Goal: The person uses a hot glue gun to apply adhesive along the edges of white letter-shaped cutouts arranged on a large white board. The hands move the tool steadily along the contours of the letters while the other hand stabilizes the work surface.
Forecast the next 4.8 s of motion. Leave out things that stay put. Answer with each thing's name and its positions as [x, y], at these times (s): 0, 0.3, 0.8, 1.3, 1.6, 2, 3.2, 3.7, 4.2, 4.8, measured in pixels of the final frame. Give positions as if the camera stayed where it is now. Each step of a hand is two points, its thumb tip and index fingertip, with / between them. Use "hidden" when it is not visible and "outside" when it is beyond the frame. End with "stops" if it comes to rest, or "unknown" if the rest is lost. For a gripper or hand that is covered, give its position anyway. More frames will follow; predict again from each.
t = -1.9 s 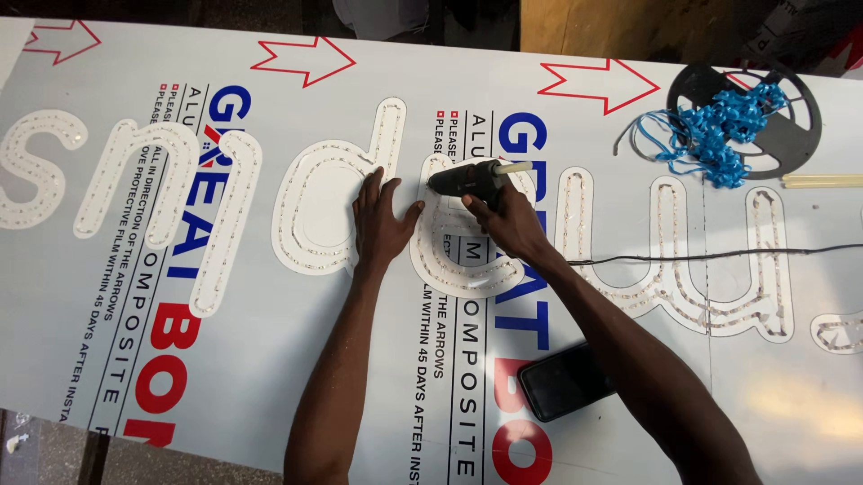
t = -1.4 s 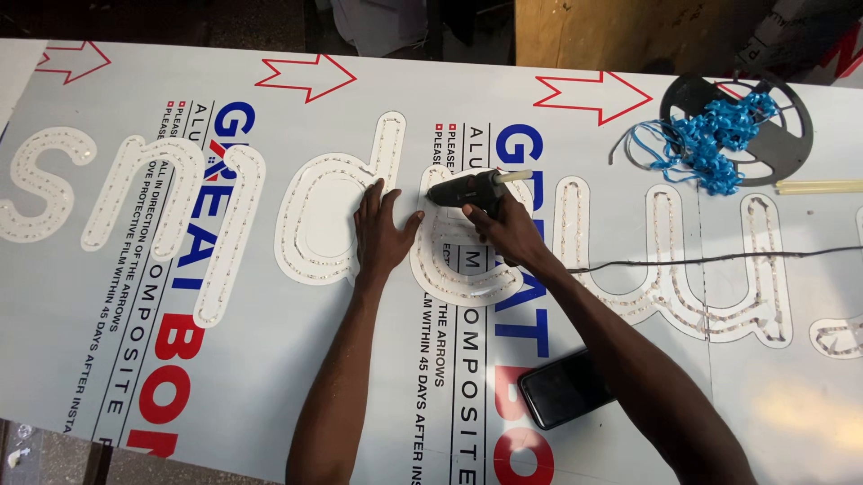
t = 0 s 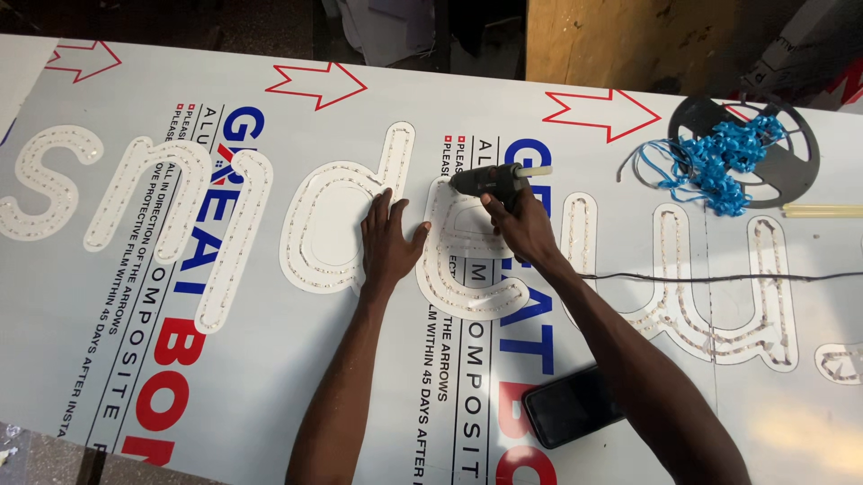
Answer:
black hot glue gun: [491, 182] [490, 185] [500, 195] [511, 200] [507, 200] [526, 193] [565, 212] [566, 214] [577, 208] [568, 202]
left hand: [429, 225]/[407, 203] [430, 224]/[407, 203] [430, 218]/[401, 182] [423, 216]/[405, 199] [422, 216]/[404, 200] [417, 213]/[405, 199] [381, 169]/[393, 158] [430, 202]/[419, 189] [429, 204]/[424, 197] [428, 205]/[423, 196]
right hand: [479, 193]/[495, 198] [478, 198]/[495, 201] [495, 214]/[499, 196] [499, 214]/[511, 221] [501, 217]/[511, 229] [512, 205]/[519, 205] [556, 224]/[561, 222] [558, 224]/[562, 225] [570, 219]/[570, 212] [560, 211]/[567, 201]

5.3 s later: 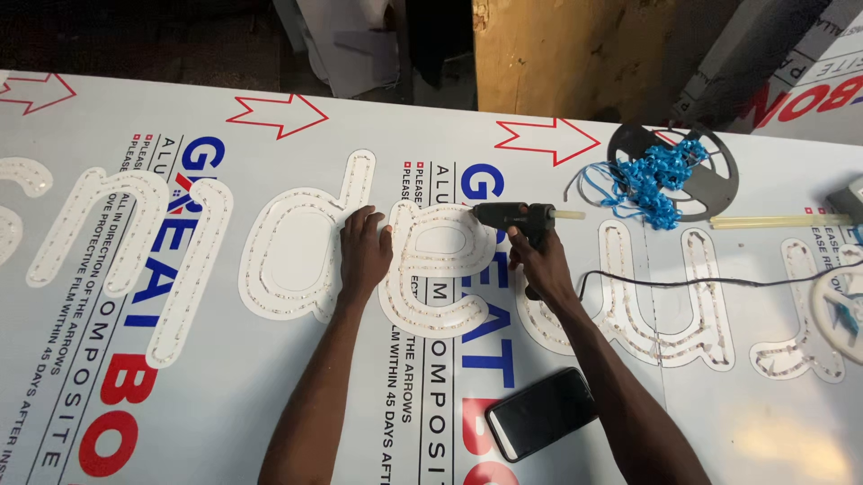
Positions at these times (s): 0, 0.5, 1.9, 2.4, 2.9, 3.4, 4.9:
black hot glue gun: [516, 218] [523, 229] [535, 256] [537, 261] [535, 259] [524, 263] [505, 270]
right hand: [509, 226]/[516, 219] [515, 245]/[520, 236] [526, 271]/[536, 258] [527, 274]/[538, 270] [528, 276]/[538, 260] [516, 277]/[522, 270] [500, 285]/[507, 278]

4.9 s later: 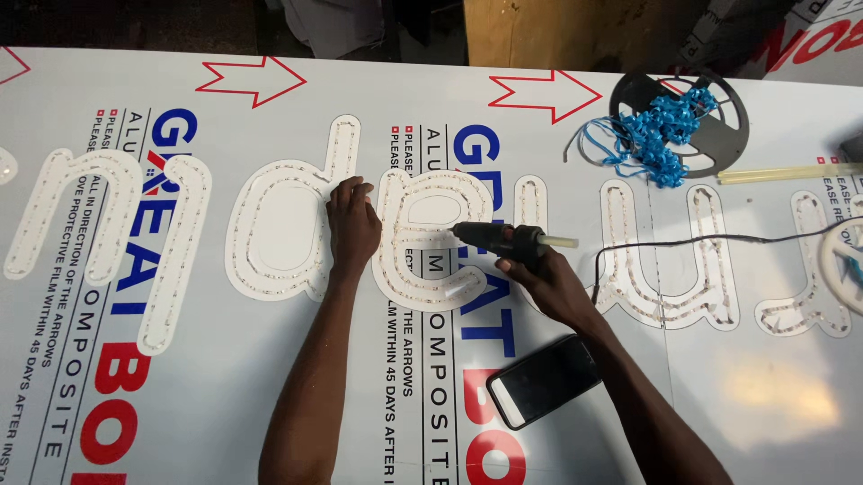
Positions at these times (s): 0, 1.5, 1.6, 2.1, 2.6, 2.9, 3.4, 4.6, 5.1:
black hot glue gun: [503, 241] [481, 241] [483, 241] [511, 234] [516, 242] [511, 247] [507, 247] [558, 246] [583, 251]
right hand: [498, 257]/[506, 249] [478, 258]/[483, 249] [477, 258]/[485, 246] [508, 250]/[508, 225] [514, 257]/[514, 251] [512, 261]/[512, 259] [503, 261]/[510, 261] [538, 278]/[544, 266] [556, 272]/[559, 272]

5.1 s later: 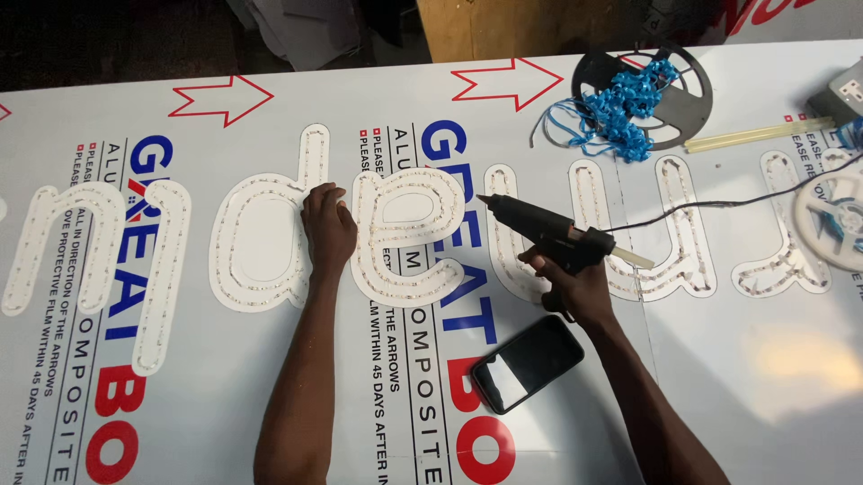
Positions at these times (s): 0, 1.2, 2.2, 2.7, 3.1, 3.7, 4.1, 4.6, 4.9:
black hot glue gun: [546, 232] [684, 288] [710, 147] [705, 142] [649, 162] [428, 238] [343, 239] [400, 218] [465, 212]
grey power socket box: [841, 94] [841, 94] [841, 94] outside [844, 118] [603, 166] [555, 133] [522, 118] [522, 118]
left hand: [339, 203]/[345, 194] [573, 328]/[574, 306] [740, 131]/[694, 122] [726, 137]/[682, 126] [665, 162]/[630, 148] [436, 240]/[417, 224] [342, 237]/[342, 225] [390, 205]/[406, 197] [462, 240]/[476, 228]
right hand: [522, 255]/[526, 255] [649, 299]/[643, 295] [798, 137]/[828, 121] [811, 90]/outside [842, 130]/outside [601, 187]/[641, 161] [536, 145]/[571, 123] [457, 253]/[426, 190] [494, 246]/[468, 197]

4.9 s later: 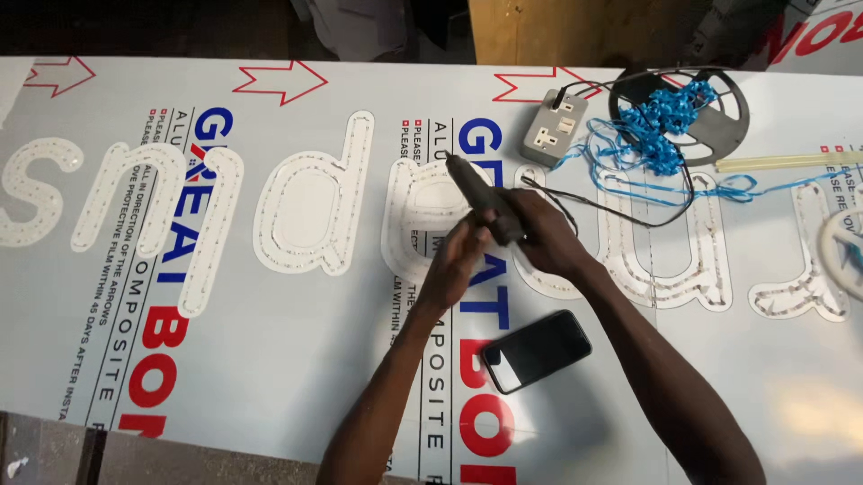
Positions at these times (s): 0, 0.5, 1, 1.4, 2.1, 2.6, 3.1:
black hot glue gun: [488, 205] [537, 209] [446, 228] [378, 238] [363, 248] [353, 245] [360, 247]
black smartphone: [534, 350] [528, 345] [402, 332] [379, 335] stops
left hand: [483, 226]/[497, 219] [562, 367]/[567, 323] [435, 352]/[441, 298] [274, 188]/[260, 179] [272, 174]/[253, 165] stops
right hand: [512, 240]/[493, 191] [531, 237]/[535, 204] [436, 254]/[439, 228] [373, 256]/[380, 246] [358, 261]/[374, 263] [346, 261]/[363, 262] [352, 265]/[373, 267]

